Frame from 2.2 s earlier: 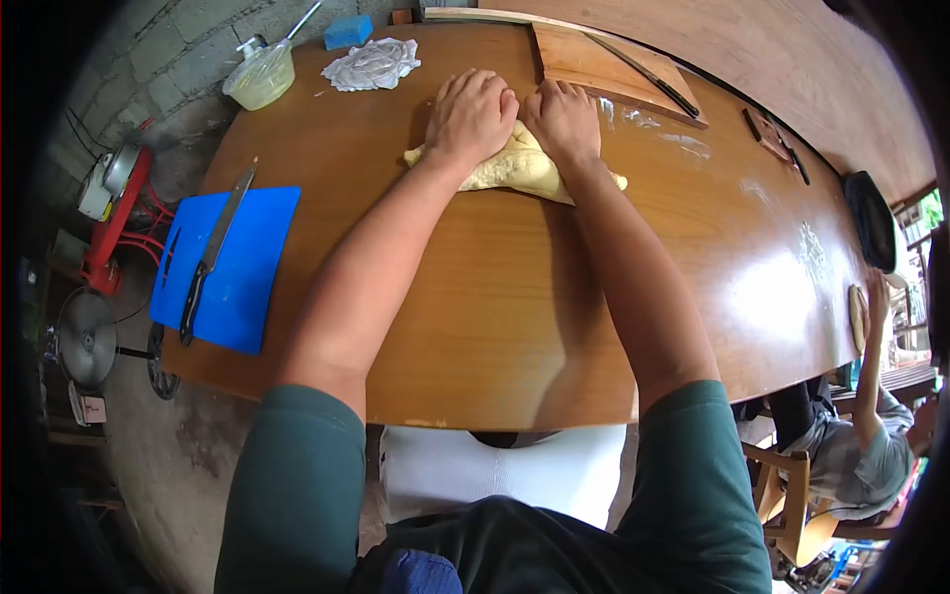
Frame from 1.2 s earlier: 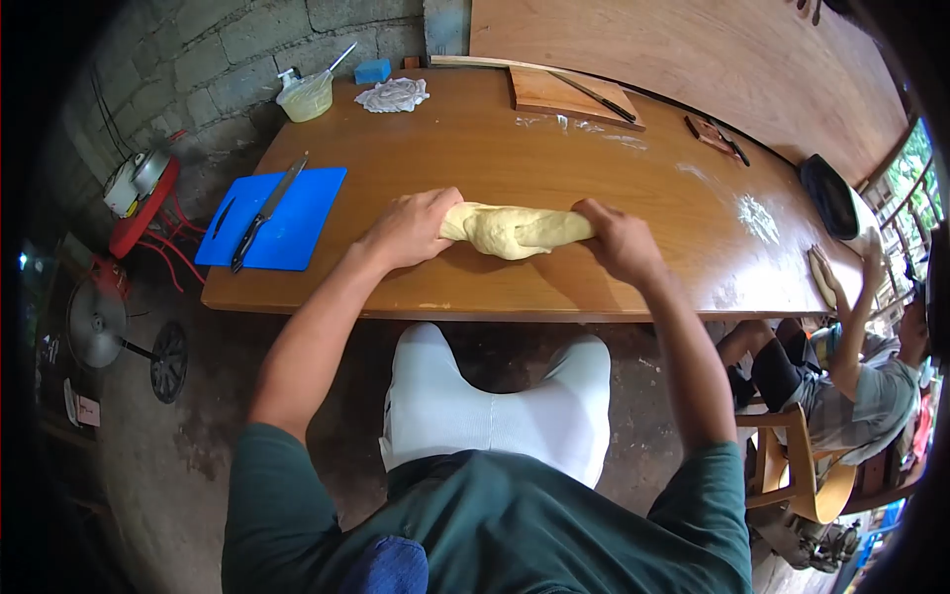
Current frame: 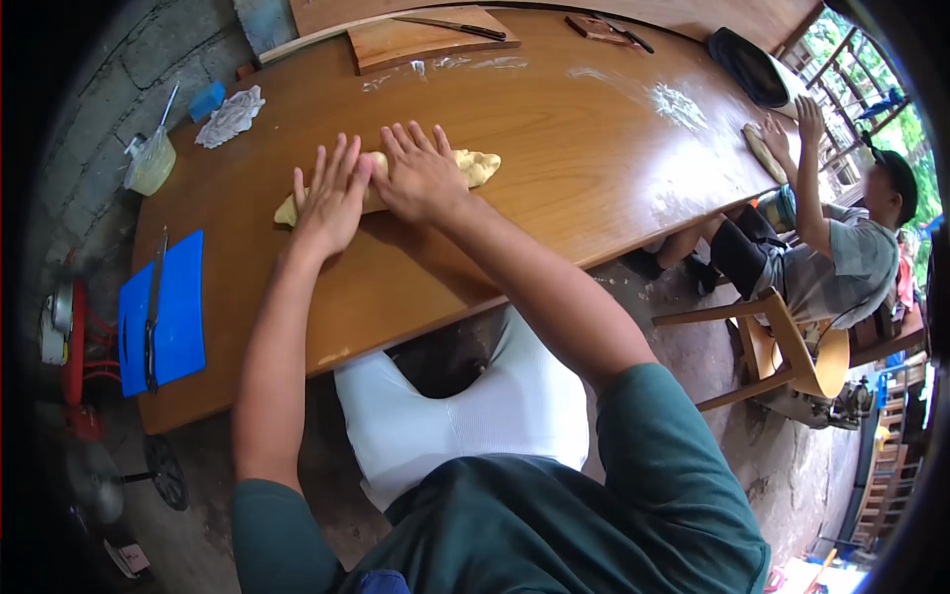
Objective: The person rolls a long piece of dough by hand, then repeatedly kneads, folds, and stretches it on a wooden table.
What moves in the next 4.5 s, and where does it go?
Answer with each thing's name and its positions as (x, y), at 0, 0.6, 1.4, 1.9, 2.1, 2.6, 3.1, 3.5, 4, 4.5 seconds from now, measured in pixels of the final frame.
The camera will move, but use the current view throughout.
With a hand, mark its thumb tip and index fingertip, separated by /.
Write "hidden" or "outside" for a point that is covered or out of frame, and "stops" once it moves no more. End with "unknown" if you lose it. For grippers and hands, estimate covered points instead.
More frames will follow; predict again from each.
pale yellow dough: (380, 184) (378, 146) (396, 234) (380, 246) (383, 223) stops
left hand: (369, 164)/(353, 138) (360, 85)/(357, 77) (368, 308)/(357, 259) (321, 309)/(315, 278) (187, 224)/(173, 157) (291, 134)/(286, 125) (254, 110)/(256, 95) (264, 147)/(283, 140) (227, 279)/(254, 261) (216, 305)/(245, 280)
right hand: (371, 164)/(388, 128) (363, 82)/(374, 75) (520, 149)/(526, 88) (318, 180)/(334, 125) (336, 38)/(362, 15) unknown

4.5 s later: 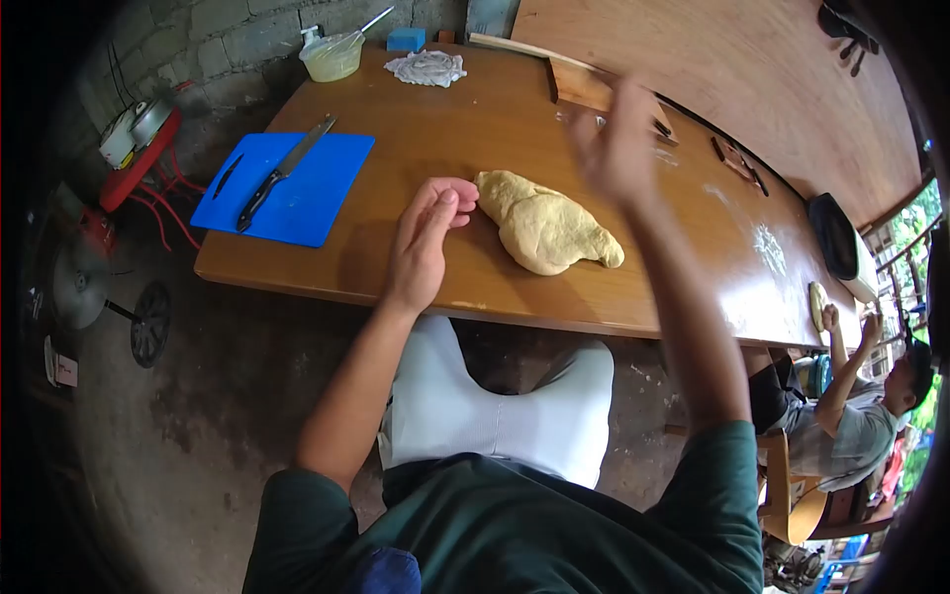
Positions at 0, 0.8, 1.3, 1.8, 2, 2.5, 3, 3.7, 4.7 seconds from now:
pale yellow dough: (545, 226) (555, 237) (527, 237) (551, 235) (545, 233) (529, 237) (543, 231) (538, 227) (548, 232)
left hand: (448, 196)/(473, 197) (592, 147)/(588, 124) (470, 233)/(468, 208) (584, 157)/(583, 127) (572, 172)/(571, 144) (495, 229)/(476, 165) (525, 196)/(509, 172) (471, 183)/(468, 181) (554, 177)/(555, 147)
right hand: (571, 109)/(593, 75) (771, 135)/(783, 119) (557, 138)/(587, 117) (805, 200)/(800, 187) (903, 292)/(898, 268) (546, 153)/(574, 136) (854, 162)/(865, 143) (681, 81)/(687, 61) (864, 335)/(859, 286)

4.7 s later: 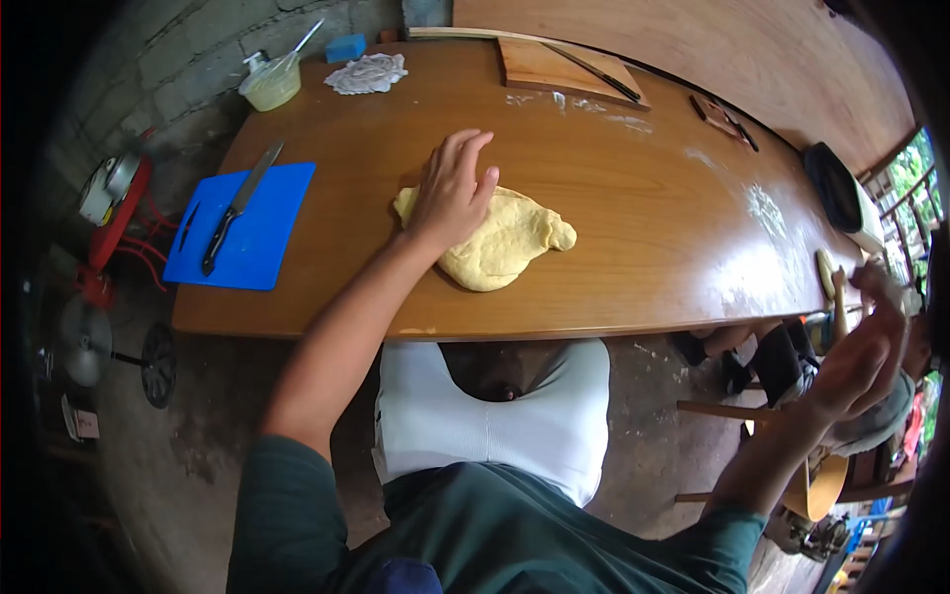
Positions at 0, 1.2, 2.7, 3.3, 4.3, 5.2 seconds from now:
pale yellow dough: (493, 239) (468, 236) (461, 243) (477, 236) (478, 257) (465, 247)
left hand: (489, 178)/(486, 142) (443, 149)/(429, 123) (399, 180)/(386, 163) (431, 217)/(423, 194) (464, 230)/(464, 196) (455, 221)/(433, 206)
right hand: (878, 351)/(872, 280) (548, 82)/(560, 61) (438, 173)/(456, 154) (531, 236)/(548, 214) (485, 229)/(483, 202) (479, 237)/(498, 209)

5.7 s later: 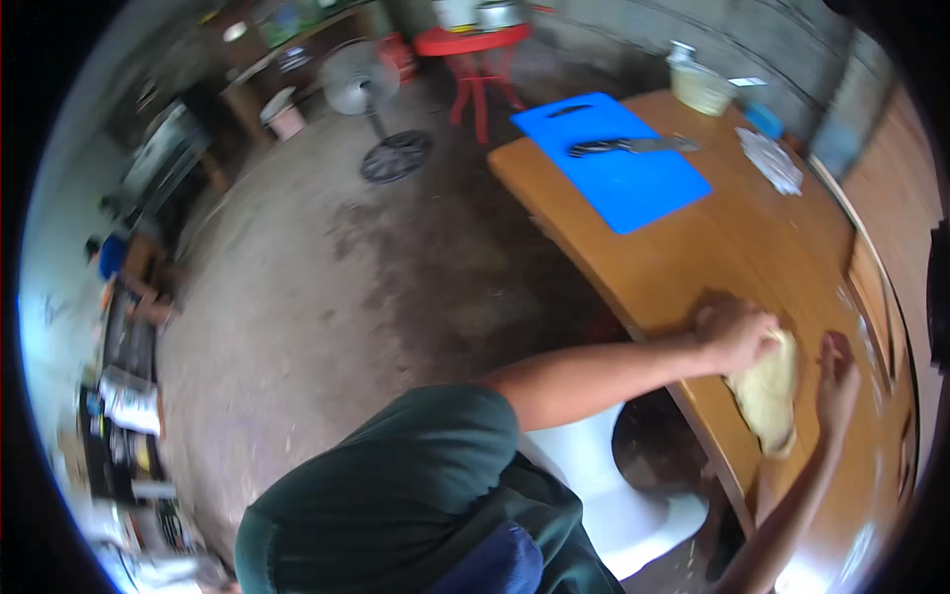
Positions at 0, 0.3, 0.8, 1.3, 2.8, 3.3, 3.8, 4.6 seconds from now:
pale yellow dough: (767, 392) (761, 387) (761, 390) (764, 392) (776, 387) (777, 394) (776, 396) (797, 377)
left hand: (773, 347)/(766, 333) (779, 337)/(764, 334) (780, 328)/(759, 336) (780, 380)/(780, 338) (795, 360)/(800, 332) (819, 376)/(810, 350) (821, 367)/(796, 356) (836, 348)/(823, 346)
right hand: (828, 343)/(825, 338) (803, 345)/(794, 326) (786, 353)/(786, 335) (807, 348)/(800, 339) (819, 349)/(806, 355) (826, 341)/(814, 360) (831, 341)/(822, 359) (843, 340)/(827, 338)

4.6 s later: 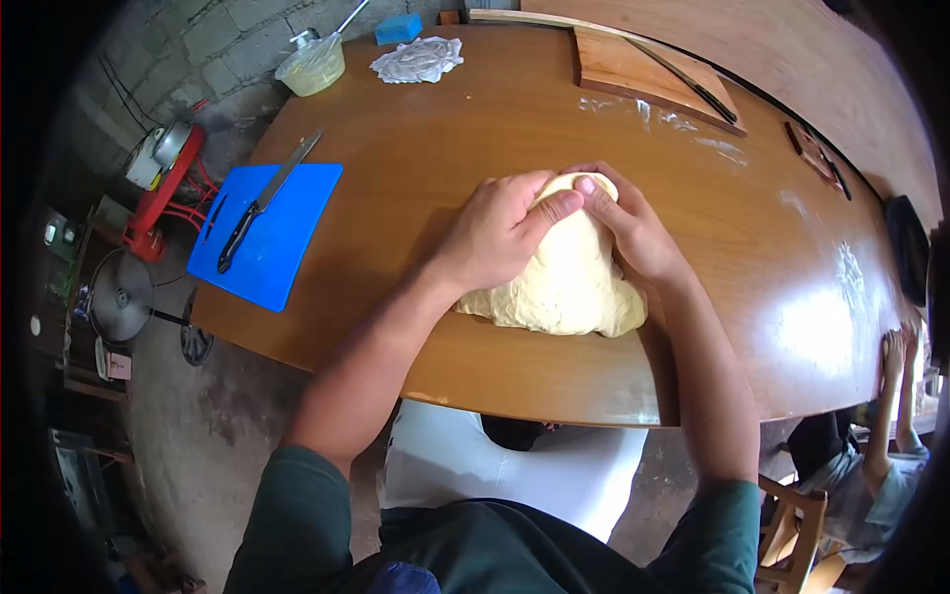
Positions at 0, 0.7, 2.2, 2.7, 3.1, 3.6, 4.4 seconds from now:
pale yellow dough: (558, 270) (557, 291) (532, 411) (514, 325) (511, 314) (511, 328) (464, 352)
left hand: (576, 196)/(565, 204) (573, 207)/(569, 210) (488, 380)/(464, 334) (426, 293)/(394, 223) (509, 322)/(505, 254) (496, 348)/(464, 262) (403, 352)/(392, 313)
right hand: (586, 173)/(571, 185) (601, 182)/(585, 205) (708, 427)/(713, 362) (713, 326)/(721, 299) (504, 292)/(539, 244) (586, 216)/(600, 160) outside

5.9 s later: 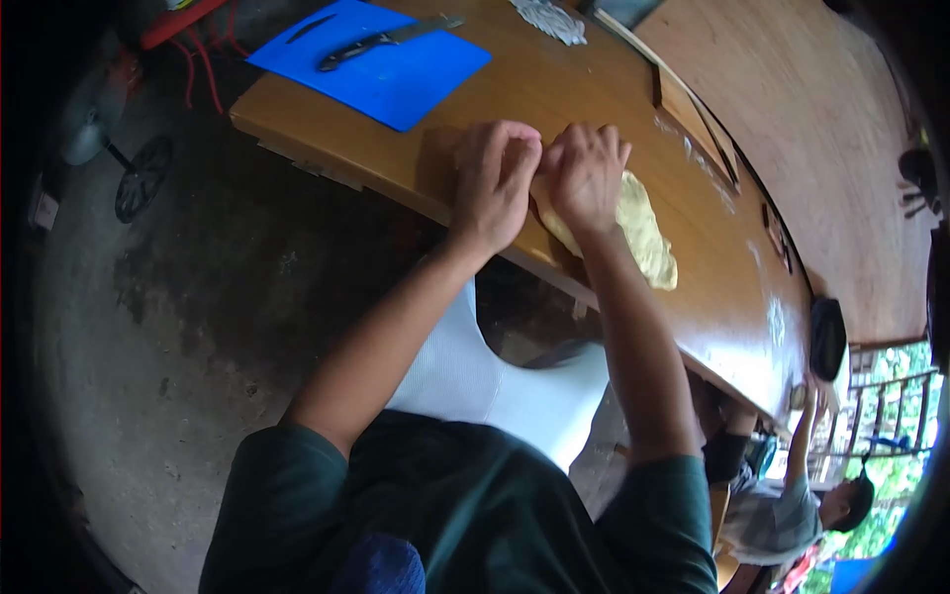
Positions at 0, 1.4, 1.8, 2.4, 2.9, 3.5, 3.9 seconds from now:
left hand: (532, 138)/(524, 136) (564, 151)/(547, 142) (714, 133)/(704, 94) (797, 158)/(805, 116) (640, 172)/(639, 140) (605, 228)/(599, 174) (602, 221)/(592, 162)
right hand: (568, 130)/(579, 133) (635, 144)/(634, 160) (667, 239)/(669, 239) (692, 239)/(681, 246) (694, 243)/(683, 252) (779, 195)/(777, 191) (629, 146)/(650, 126)

